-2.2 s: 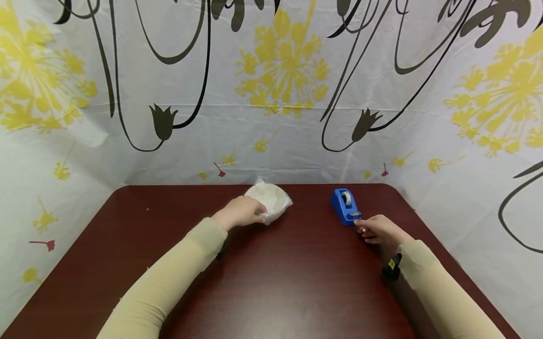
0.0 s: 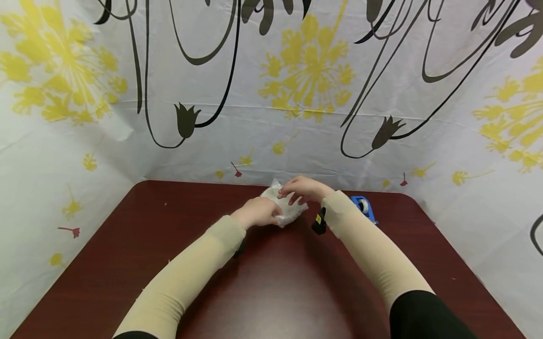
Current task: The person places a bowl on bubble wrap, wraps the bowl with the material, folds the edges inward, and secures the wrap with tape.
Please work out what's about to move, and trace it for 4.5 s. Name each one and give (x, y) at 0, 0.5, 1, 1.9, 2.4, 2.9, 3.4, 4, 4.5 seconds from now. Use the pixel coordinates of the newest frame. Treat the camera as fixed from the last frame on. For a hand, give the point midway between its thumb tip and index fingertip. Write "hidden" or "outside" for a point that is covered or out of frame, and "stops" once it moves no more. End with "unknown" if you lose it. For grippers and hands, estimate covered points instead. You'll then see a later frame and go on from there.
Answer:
right hand: (285, 193) (280, 197) (278, 194) (294, 205) (296, 208) (295, 207) (295, 207) (301, 196) (296, 212)

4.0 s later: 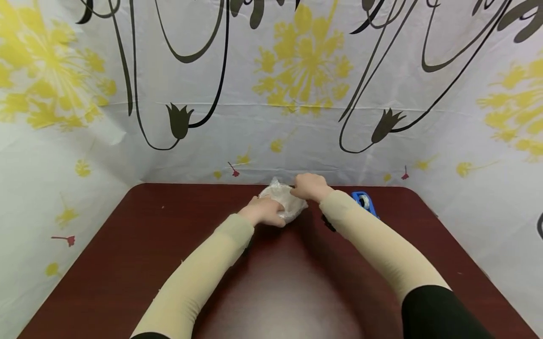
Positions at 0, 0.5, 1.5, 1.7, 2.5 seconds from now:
right hand: (300, 195) (295, 211) (299, 220) (299, 221) (301, 208)

